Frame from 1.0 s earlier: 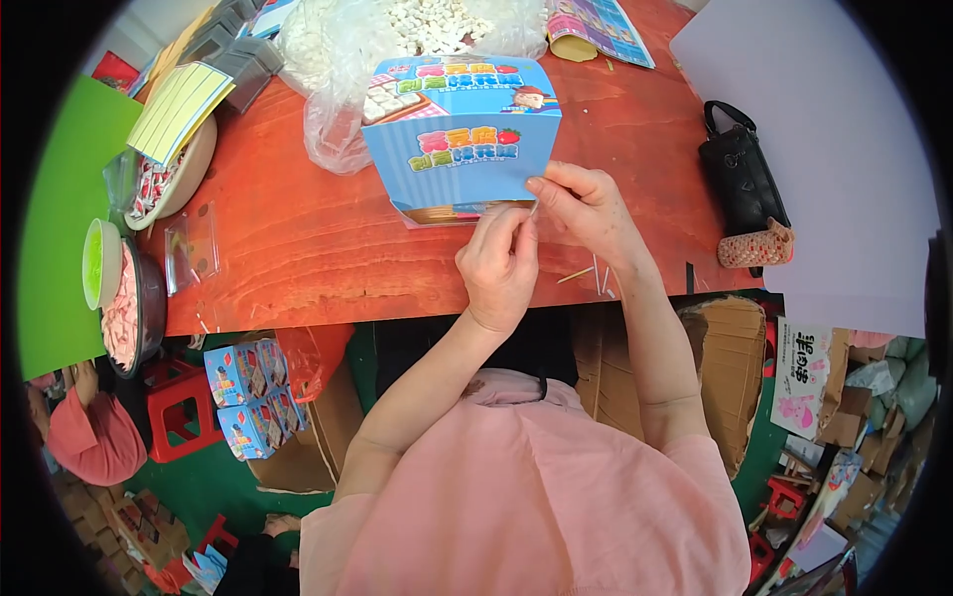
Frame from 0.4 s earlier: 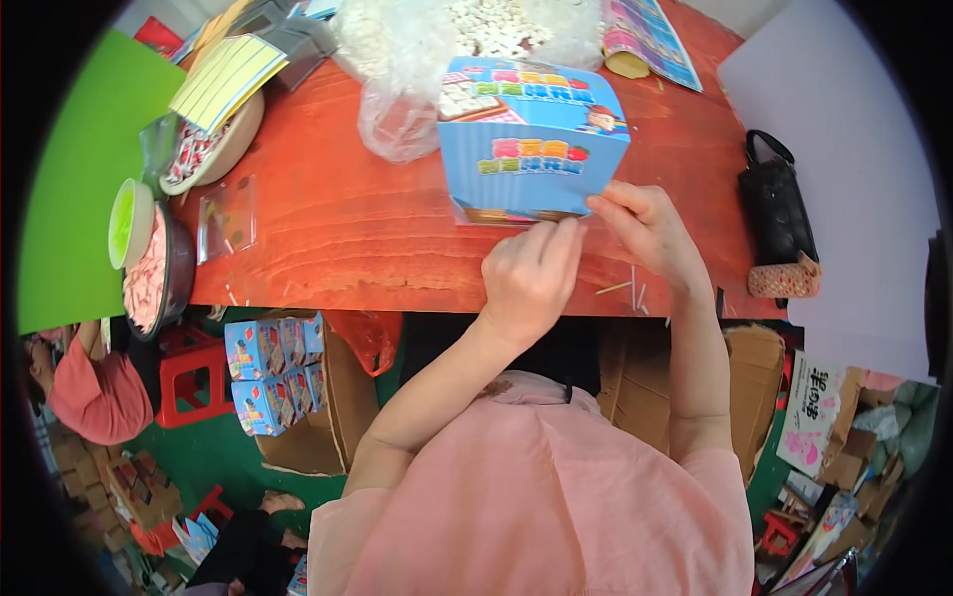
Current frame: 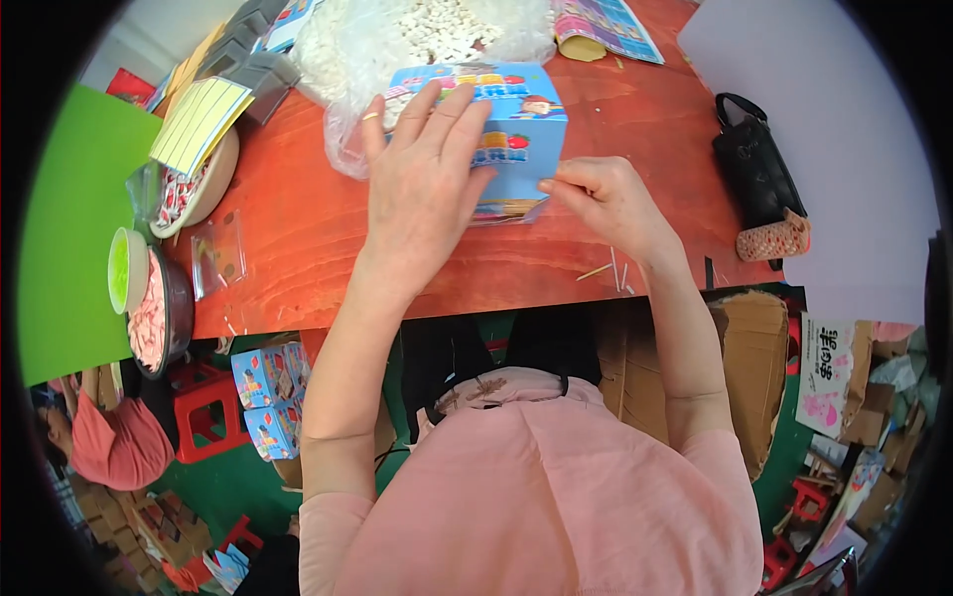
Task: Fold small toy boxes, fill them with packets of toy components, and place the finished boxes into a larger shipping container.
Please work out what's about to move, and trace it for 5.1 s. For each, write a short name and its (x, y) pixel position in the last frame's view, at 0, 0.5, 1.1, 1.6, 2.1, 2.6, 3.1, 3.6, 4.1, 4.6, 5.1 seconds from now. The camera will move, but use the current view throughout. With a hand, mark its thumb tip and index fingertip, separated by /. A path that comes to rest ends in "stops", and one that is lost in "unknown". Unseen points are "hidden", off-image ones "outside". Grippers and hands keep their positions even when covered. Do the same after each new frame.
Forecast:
left hand: (481, 171)/(487, 101) (491, 185)/(479, 110) (524, 195)/(486, 101) (506, 214)/(490, 142) (494, 220)/(475, 149) (503, 205)/(499, 156) (468, 202)/(463, 153) (530, 257)/(520, 228) (554, 279)/(536, 238) (559, 270)/(546, 245) (417, 174)/(414, 151)
right hand: (548, 186)/(547, 180) (546, 192)/(537, 182) (552, 184)/(548, 176) (567, 166)/(554, 154) (551, 162)/(530, 127) (496, 114)/(491, 82) (496, 190)/(470, 123) (515, 192)/(473, 130) (518, 196)/(474, 130) (514, 187)/(471, 123) (517, 203)/(479, 136)

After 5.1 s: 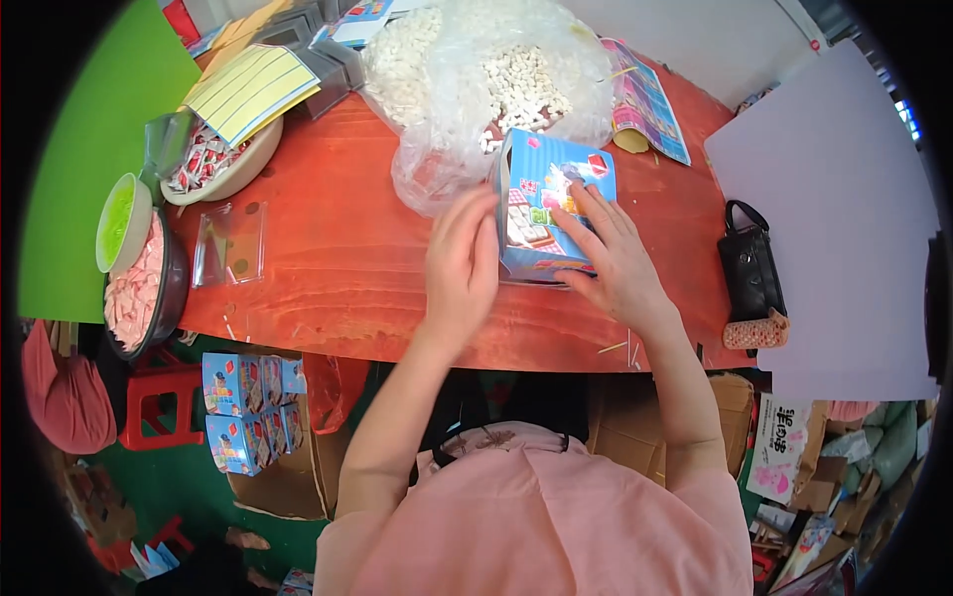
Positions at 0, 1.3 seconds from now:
left hand: (496, 229)/(497, 206) (494, 214)/(494, 168)
right hand: (565, 274)/(556, 208) (610, 232)/(612, 202)

